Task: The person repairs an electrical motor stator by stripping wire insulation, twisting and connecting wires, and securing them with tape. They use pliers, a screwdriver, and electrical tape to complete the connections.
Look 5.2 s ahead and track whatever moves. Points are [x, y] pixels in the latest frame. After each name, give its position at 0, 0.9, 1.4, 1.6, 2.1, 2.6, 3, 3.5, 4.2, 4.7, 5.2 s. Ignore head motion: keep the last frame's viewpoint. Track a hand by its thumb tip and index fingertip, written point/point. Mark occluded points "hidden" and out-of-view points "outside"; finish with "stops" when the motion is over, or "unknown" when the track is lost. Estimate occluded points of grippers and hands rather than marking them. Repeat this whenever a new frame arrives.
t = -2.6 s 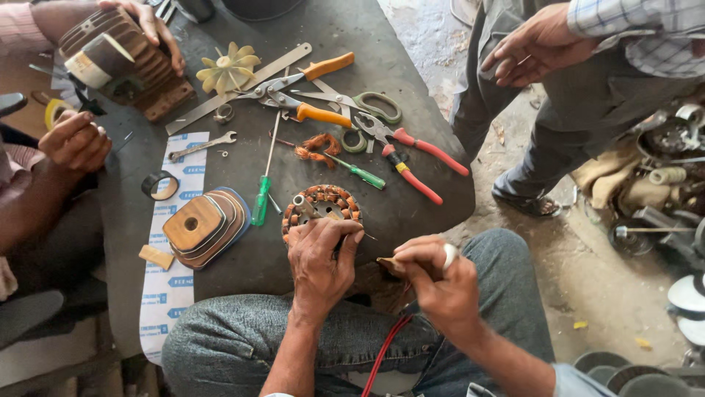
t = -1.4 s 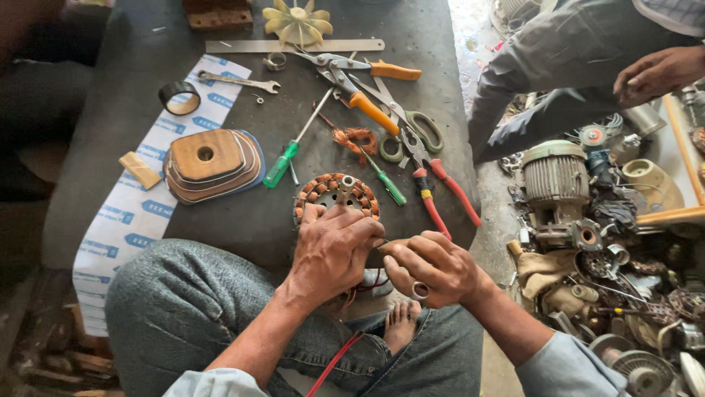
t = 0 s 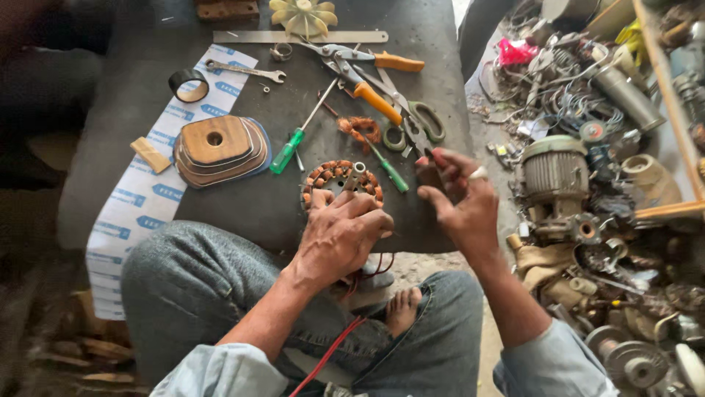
copper-wound motor stator: [343, 187] [370, 218] [372, 211] [369, 221] [352, 208] [355, 229] stops
folded brown sandpaper strip: [430, 176] [434, 206] stops
red test lead wire: [325, 355] [325, 355] [325, 355] [325, 355] [325, 355] outside [204, 378] [293, 276] [366, 313] [336, 331] [304, 304]
red test lead wire: [334, 350] [334, 350] [334, 350] [334, 350] [334, 350] outside [198, 388] [302, 271] [444, 338] [412, 312] [502, 289]
left hand: [385, 232]/[389, 229] [364, 225]/[377, 195] [367, 219]/[372, 205] [365, 224]/[373, 212] [349, 229]/[353, 213] outside outside/[171, 382] [327, 384]/[339, 382] outside/[406, 361] outside/[402, 391] [327, 351]/[342, 332]
right hand: [427, 191]/[440, 165] outside outside outside [424, 301]/[426, 295] [283, 390]/[248, 385] [268, 392]/[259, 396] [335, 344]/[323, 291] [403, 391]/outside [401, 386]/[398, 370] [491, 337]/[474, 326]

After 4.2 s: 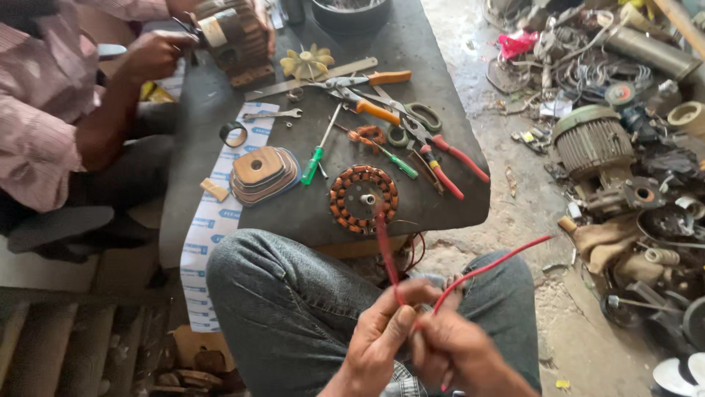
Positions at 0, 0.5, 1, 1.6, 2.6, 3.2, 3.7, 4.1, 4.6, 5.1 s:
red test lead wire: [391, 270] [368, 288] [341, 281] [379, 270] [393, 275] [393, 272] stops
red test lead wire: [468, 276] [432, 261] [509, 221] [443, 210] [411, 219] [408, 218] [407, 209] [406, 221] [387, 219] [388, 210]
left hand: [409, 313]/[425, 286] [407, 323]/[427, 309] [361, 300]/[372, 285] [352, 281]/[357, 254] [365, 292]/[367, 264] stops
right hand: [430, 313]/[433, 354] [430, 311]/[426, 302] [501, 254]/[486, 251] [477, 208]/[458, 191] [440, 205]/[413, 194] [438, 206]/[411, 199] [443, 198]/[412, 184] [431, 205]/[408, 194] [413, 209]/[390, 197] [414, 204]/[394, 191]

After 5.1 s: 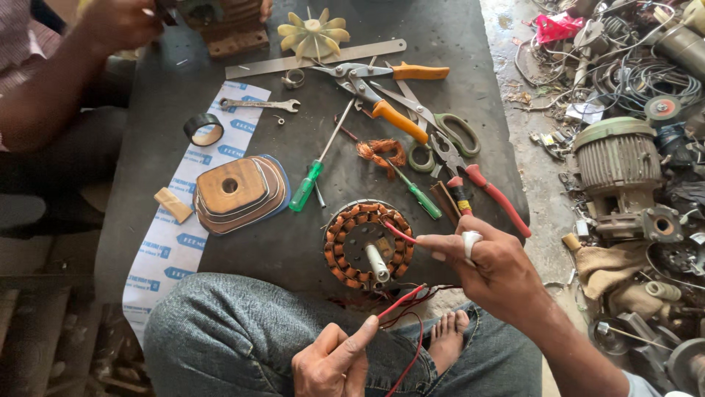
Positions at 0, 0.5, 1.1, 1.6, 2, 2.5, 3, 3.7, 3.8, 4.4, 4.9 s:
red test lead wire: [394, 305] [395, 305] [395, 305] [394, 306] [391, 306] [397, 313] [398, 308] [397, 310] [398, 308] [393, 310] [399, 319]
red test lead wire: [403, 236] [422, 233] [409, 231] [443, 238] [425, 239] [419, 236] [420, 235] [422, 234] [420, 232] [420, 232] [419, 240]
right hand: [445, 258]/[423, 240] [457, 253]/[439, 236] [448, 245]/[432, 234] [483, 261]/[468, 249] [464, 253]/[444, 238] [459, 254]/[441, 239] [458, 253]/[442, 238] [456, 248]/[442, 236] [456, 246]/[442, 237] [454, 247]/[443, 238] [463, 244]/[444, 244]

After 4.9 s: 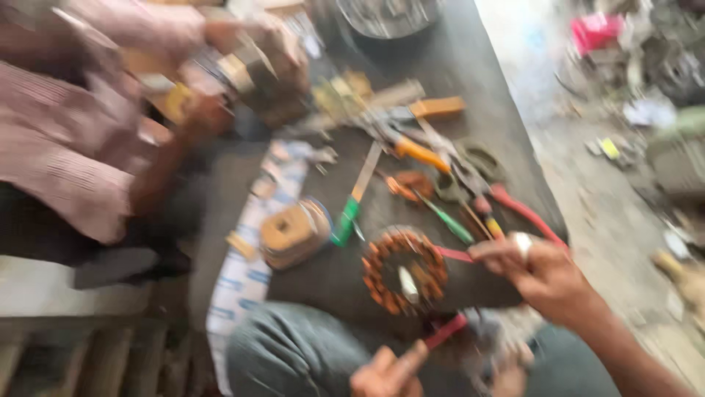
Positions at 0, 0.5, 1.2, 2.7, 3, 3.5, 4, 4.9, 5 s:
red test lead wire: [443, 333] [438, 334] [440, 336] [437, 332] [438, 331] [438, 334] [435, 336] [362, 342] [362, 347]
red test lead wire: [454, 255] [454, 255] [466, 260] [450, 260] [440, 266] [445, 265] [453, 261] [494, 309] [463, 294]
left hand: [407, 366]/[421, 337] [404, 374]/[415, 345] [407, 375]/[420, 345] [401, 371]/[414, 342] [401, 372]/[415, 341] [404, 373]/[416, 344] [402, 374]/[415, 341] [344, 383]/[339, 365] [340, 384]/[340, 365]
right hand: [499, 254]/[480, 256] [500, 270]/[483, 263] [501, 278]/[486, 269] [486, 276]/[468, 263] [484, 292]/[458, 274] [489, 295]/[458, 273] [484, 280]/[469, 265] [530, 353]/[523, 328] [510, 326]/[490, 304]

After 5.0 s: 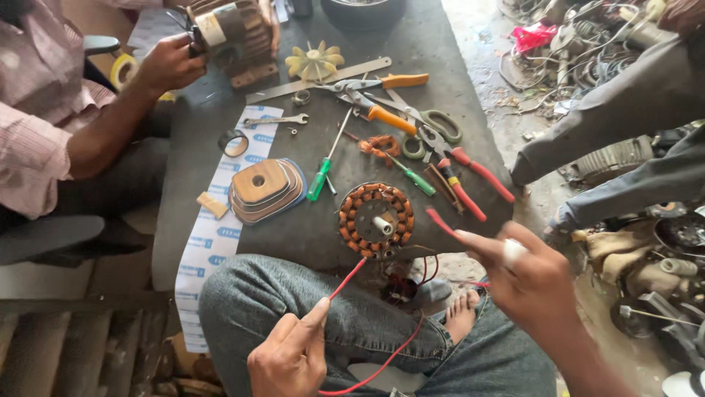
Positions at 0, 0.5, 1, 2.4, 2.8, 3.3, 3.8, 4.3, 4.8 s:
red test lead wire: [345, 281] [355, 268] [356, 268] [354, 269] [352, 274] [358, 280] [353, 280] stops
red test lead wire: [443, 224] [415, 192] [410, 192] [405, 188] [405, 191] [416, 196] [412, 191] stops
left hand: [323, 317]/[324, 297] [333, 299]/[336, 279] [332, 302]/[336, 278] [334, 296]/[339, 279] [332, 299]/[337, 291] [341, 304]/[344, 288] [330, 306]/[337, 283] stops
right hand: [481, 249]/[467, 229] [455, 211]/[432, 192] [449, 204]/[428, 193] [448, 201]/[423, 188] [442, 199]/[425, 192] [457, 210]/[435, 199] [460, 204]/[436, 201] [454, 205]/[426, 201] [456, 205]/[423, 194]

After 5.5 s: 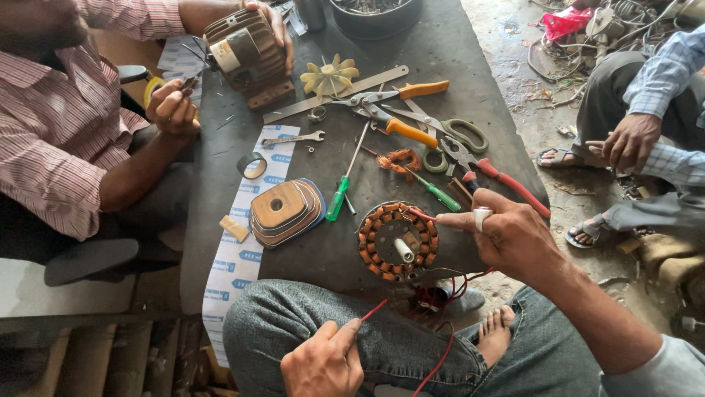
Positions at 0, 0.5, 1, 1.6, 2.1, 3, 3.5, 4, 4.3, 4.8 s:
red test lead wire: [373, 311] [379, 322] [370, 302] [373, 291] [374, 293] [370, 291] stops
red test lead wire: [424, 216] [430, 226] [419, 211] [420, 210] [422, 213] [429, 295] [412, 308] [403, 306] [402, 302] [398, 312]
left hand: [351, 342]/[356, 315] [358, 332]/[358, 324] [351, 327]/[356, 310] [352, 312]/[355, 300] [354, 313]/[356, 301] [349, 311]/[349, 300] stops
right hand: [472, 223]/[441, 218] [468, 228]/[436, 216] [460, 215]/[435, 211] [459, 220]/[435, 211] [466, 223]/[438, 215] [459, 317]/[441, 301] [441, 327]/[427, 312] [432, 325]/[416, 312] [431, 323]/[415, 309] [430, 329]/[412, 317]

